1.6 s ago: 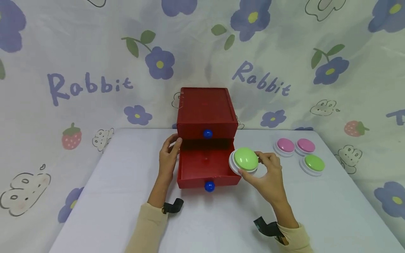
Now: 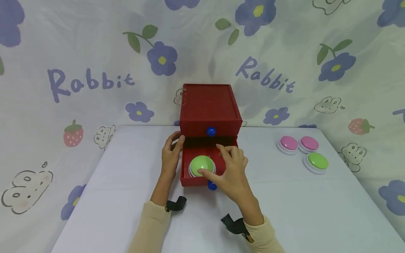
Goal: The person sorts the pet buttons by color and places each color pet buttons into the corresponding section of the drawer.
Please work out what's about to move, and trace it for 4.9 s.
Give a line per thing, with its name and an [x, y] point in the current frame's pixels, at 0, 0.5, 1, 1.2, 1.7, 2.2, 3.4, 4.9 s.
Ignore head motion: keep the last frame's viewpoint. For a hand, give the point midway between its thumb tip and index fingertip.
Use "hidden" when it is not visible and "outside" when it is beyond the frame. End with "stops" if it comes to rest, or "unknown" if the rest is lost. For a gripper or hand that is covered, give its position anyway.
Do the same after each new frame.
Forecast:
green pet button: [316, 162] [316, 162] [316, 162] [316, 162] [317, 160] [317, 159] [311, 155] [259, 150]
right hand: [201, 160] [226, 157] [259, 156] [270, 155] [294, 155] [310, 158] [308, 159] [254, 155]

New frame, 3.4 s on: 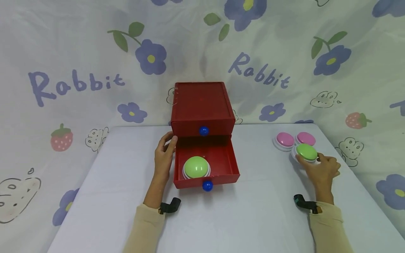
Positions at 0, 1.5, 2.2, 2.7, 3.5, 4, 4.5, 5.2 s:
green pet button: [306, 153] [248, 151] [226, 154] [213, 159] stops
right hand: [304, 156] [247, 154] [225, 157] [219, 156] [204, 195] [202, 192] [201, 184] [201, 178]

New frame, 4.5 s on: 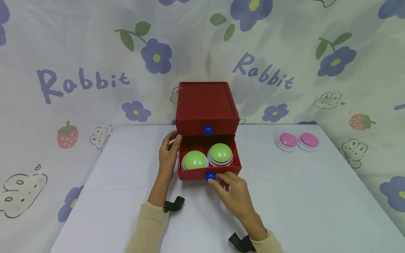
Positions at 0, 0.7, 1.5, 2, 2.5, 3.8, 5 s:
red drawer with blue knob: [209, 164] [209, 160] [208, 156] [208, 153] [208, 149] [206, 143] [206, 143]
right hand: [205, 183] [205, 177] [203, 170] [203, 165] [202, 157] [201, 158] [200, 167]

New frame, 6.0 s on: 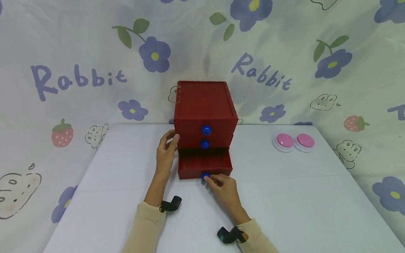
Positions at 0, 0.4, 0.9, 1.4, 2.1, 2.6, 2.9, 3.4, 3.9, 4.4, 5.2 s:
pink pet button: [284, 142] [284, 142] [284, 142] [284, 142] [284, 142] [284, 142] [284, 142] [285, 142] [281, 143] [265, 152] [229, 162]
red drawer with blue knob: [204, 166] [205, 169] [206, 174] stops
right hand: [199, 181] [200, 187] [201, 195] [201, 198] [253, 172] [279, 150] [281, 146] [282, 144] [278, 145] [262, 155] [225, 165]

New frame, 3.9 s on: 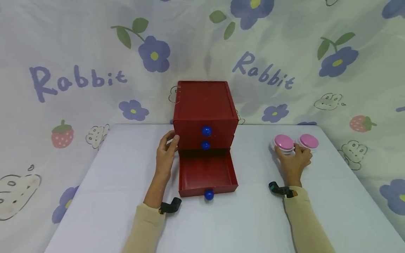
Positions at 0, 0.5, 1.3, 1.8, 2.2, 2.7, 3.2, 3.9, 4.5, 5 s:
pink pet button: [283, 143] [267, 153] [230, 163] [212, 167] [205, 168] [195, 179] stops
right hand: [280, 146] [264, 156] [225, 167] [207, 171] [199, 172] [194, 175] [233, 160] [286, 152] [304, 147] [308, 144]

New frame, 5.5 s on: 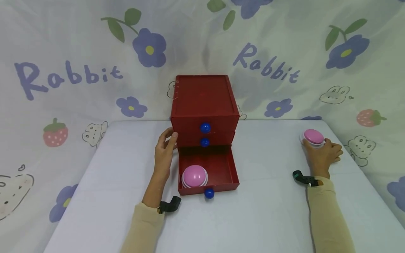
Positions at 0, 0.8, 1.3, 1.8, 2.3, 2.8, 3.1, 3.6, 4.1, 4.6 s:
pink pet button: [313, 138] [304, 139] [282, 147] [261, 157] [241, 165] [225, 173] [220, 177] stops
right hand: [311, 142] [301, 139] [278, 148] [256, 157] [236, 165] [219, 172] [218, 173] [217, 194] [204, 203] [202, 194]

